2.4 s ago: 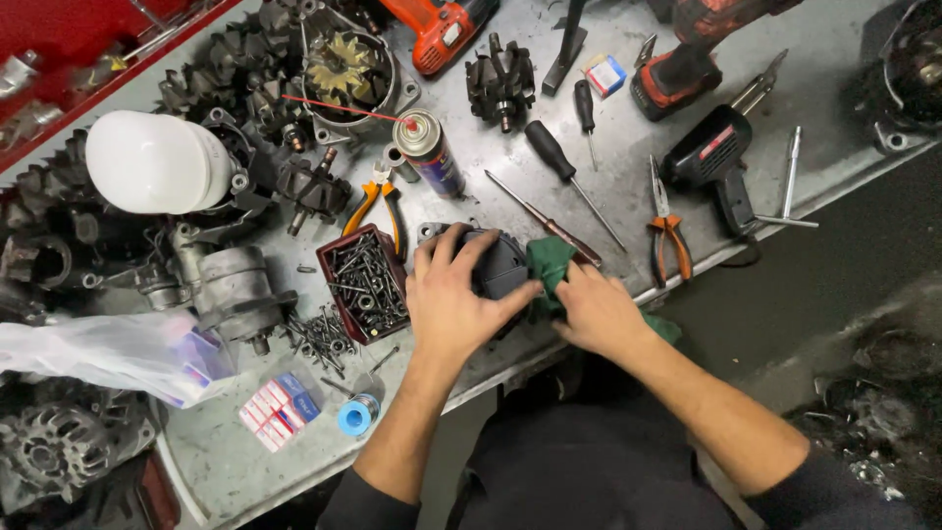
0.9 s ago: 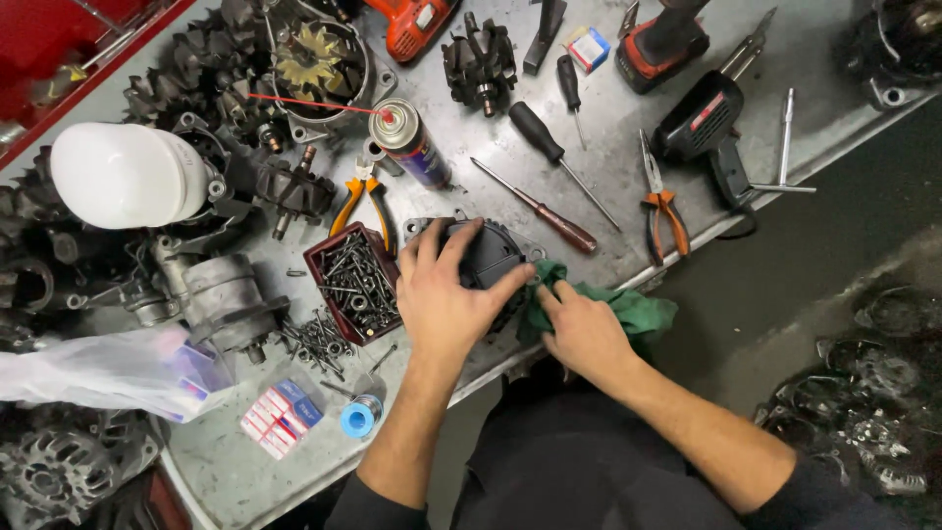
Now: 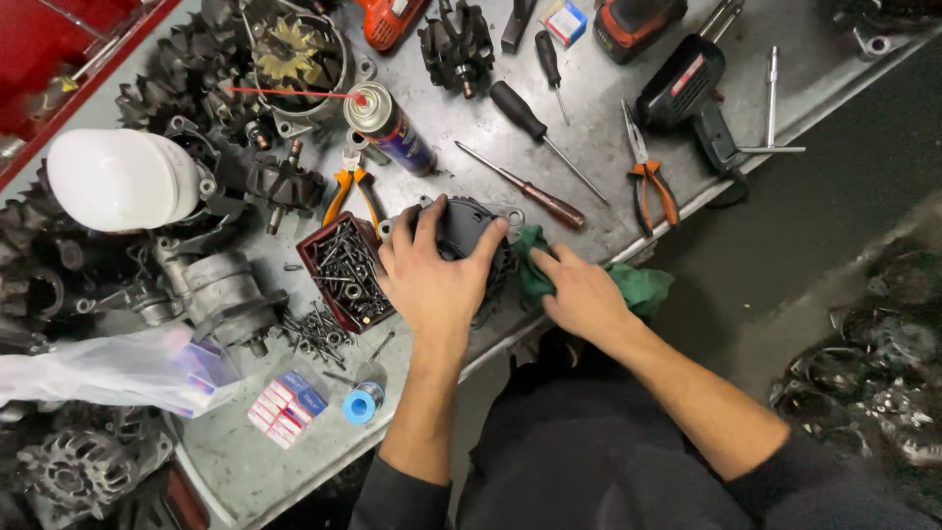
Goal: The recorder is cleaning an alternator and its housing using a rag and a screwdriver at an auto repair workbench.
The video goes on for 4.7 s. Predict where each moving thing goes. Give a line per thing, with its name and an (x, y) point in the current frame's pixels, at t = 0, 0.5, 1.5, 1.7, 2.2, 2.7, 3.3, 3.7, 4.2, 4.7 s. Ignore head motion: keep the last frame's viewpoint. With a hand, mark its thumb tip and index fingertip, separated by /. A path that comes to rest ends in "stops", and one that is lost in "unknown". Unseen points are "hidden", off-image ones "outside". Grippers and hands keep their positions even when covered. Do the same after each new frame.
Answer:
gray alternator with black cover: (461, 256) (462, 253) (465, 249) (463, 246) (463, 245) (460, 252) (458, 253) (467, 260) (432, 248) (418, 252)
green rag: (581, 280) (549, 256) (569, 278) (569, 279) (553, 269) (554, 282) (550, 294) (569, 301) (550, 283) (497, 246)
left hand: (504, 225)/(442, 203) (498, 301)/(495, 213) (505, 296)/(466, 193) (512, 286)/(456, 188) (523, 260)/(443, 187) (514, 262)/(421, 185) (517, 258)/(415, 183) (509, 265)/(409, 188) (459, 252)/(377, 172) (445, 277)/(368, 186)
right hand: (548, 296)/(532, 255) (533, 258)/(507, 225) (530, 309)/(535, 267) (549, 303)/(541, 279) (548, 302)/(533, 260) (535, 314)/(515, 254) (529, 334)/(514, 269) (542, 327)/(524, 287) (539, 305)/(520, 259) (492, 280)/(472, 222)

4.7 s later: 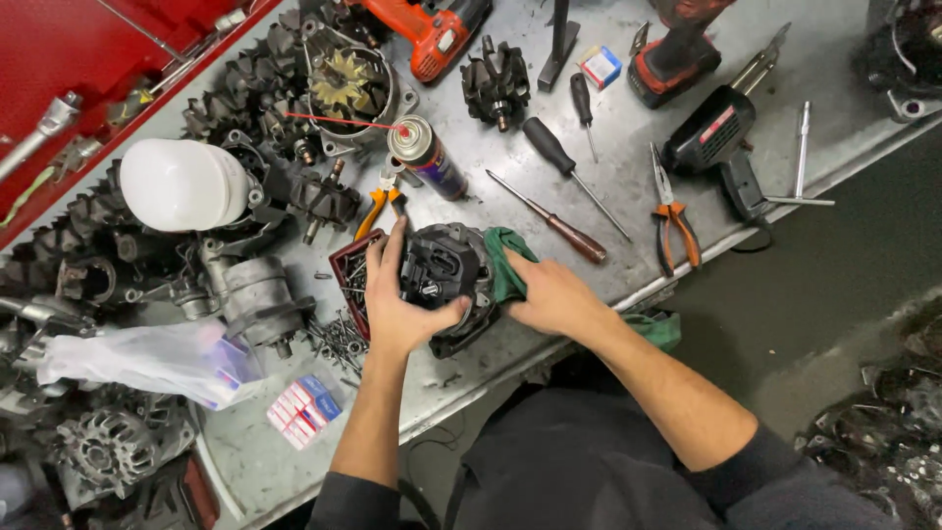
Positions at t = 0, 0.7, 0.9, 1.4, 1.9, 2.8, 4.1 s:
gray alternator with black cover: (445, 280) (450, 290) (454, 294) (463, 292) (472, 303) (512, 299) (490, 315)
green rag: (523, 277) (514, 298) (520, 301) (566, 367) (531, 289) (567, 305) (582, 309)
left hand: (469, 306)/(403, 214) (476, 337)/(430, 230) (479, 338)/(433, 230) (474, 341)/(431, 235) (484, 364)/(457, 255) (520, 361)/(530, 248) (502, 387)/(496, 293)
right hand: (515, 310)/(500, 251) (516, 354)/(499, 286) (518, 347)/(492, 279) (588, 397)/(563, 372) (528, 339)/(510, 271) (566, 298)/(547, 286) (581, 343)/(569, 319)

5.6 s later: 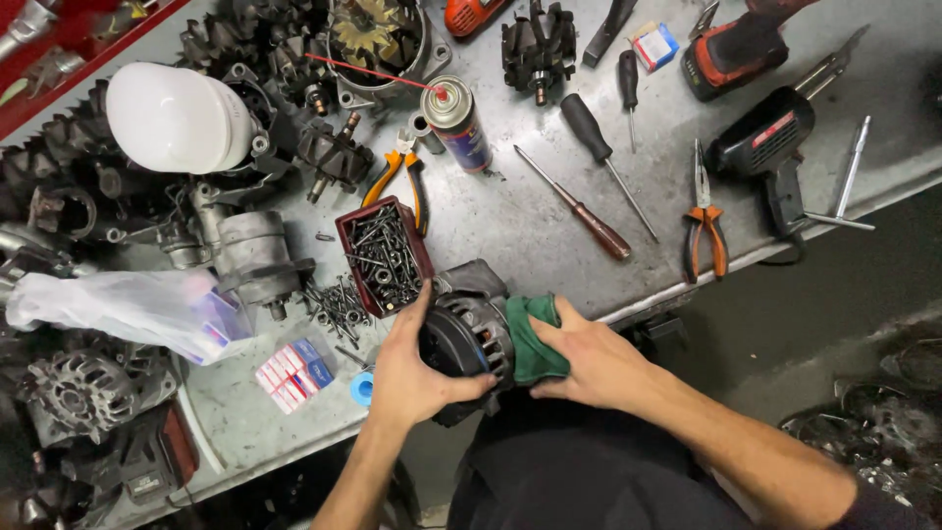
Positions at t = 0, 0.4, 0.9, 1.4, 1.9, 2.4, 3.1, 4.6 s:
gray alternator with black cover: (474, 336) (475, 343) (480, 323) (479, 314) (478, 309) (479, 308) (480, 306) (494, 308)
green rag: (536, 339) (540, 350) (539, 329) (529, 293) (511, 303) (511, 282) (507, 270) (532, 287)
left hand: (491, 390)/(429, 282) (488, 391)/(439, 283) (496, 379)/(459, 272) (503, 380)/(456, 274) (514, 363)/(447, 271) (518, 368)/(448, 275) (527, 363)/(447, 274) (515, 366)/(467, 270)
right hand: (533, 395)/(517, 317) (540, 410)/(521, 324) (537, 372)/(524, 304) (519, 322)/(513, 275) (503, 338)/(489, 287) (505, 311)/(494, 255) (493, 288)/(481, 242) (523, 313)/(509, 258)

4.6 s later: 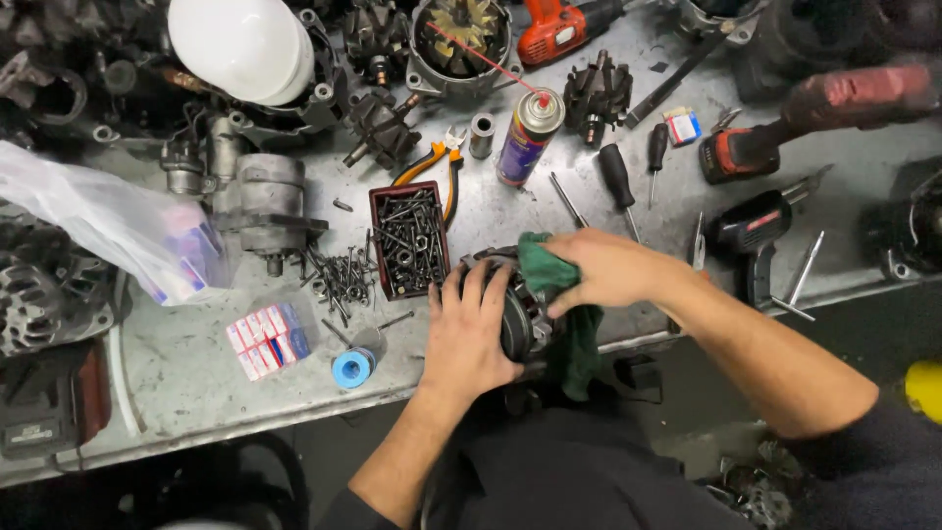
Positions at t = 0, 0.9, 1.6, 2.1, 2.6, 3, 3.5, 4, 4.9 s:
gray alternator with black cover: (521, 306) (521, 297) (520, 295) (518, 298) (520, 298) (528, 307) (534, 314) (535, 311) (544, 310)
green rag: (564, 294) (558, 289) (570, 294) (567, 295) (565, 299) (581, 312) (583, 315) (597, 291) (614, 329)
right hand: (552, 316)/(545, 264) (566, 318)/(561, 261) (562, 330)/(550, 249) (559, 322)/(542, 259) (579, 308)/(540, 264) (606, 308)/(560, 261) (609, 278)/(546, 263) (598, 285)/(585, 245) (617, 337)/(616, 303)

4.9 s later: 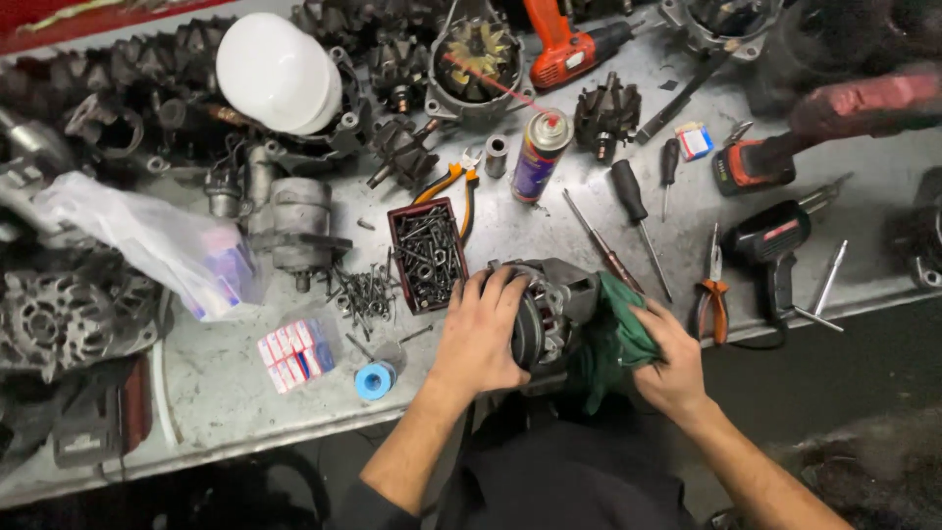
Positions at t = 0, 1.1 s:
gray alternator with black cover: (549, 314) (516, 315)
green rag: (618, 331) (580, 322)
left hand: (519, 374)/(526, 274) (506, 387)/(490, 302)
right hand: (622, 340)/(619, 306) (550, 332)/(565, 296)

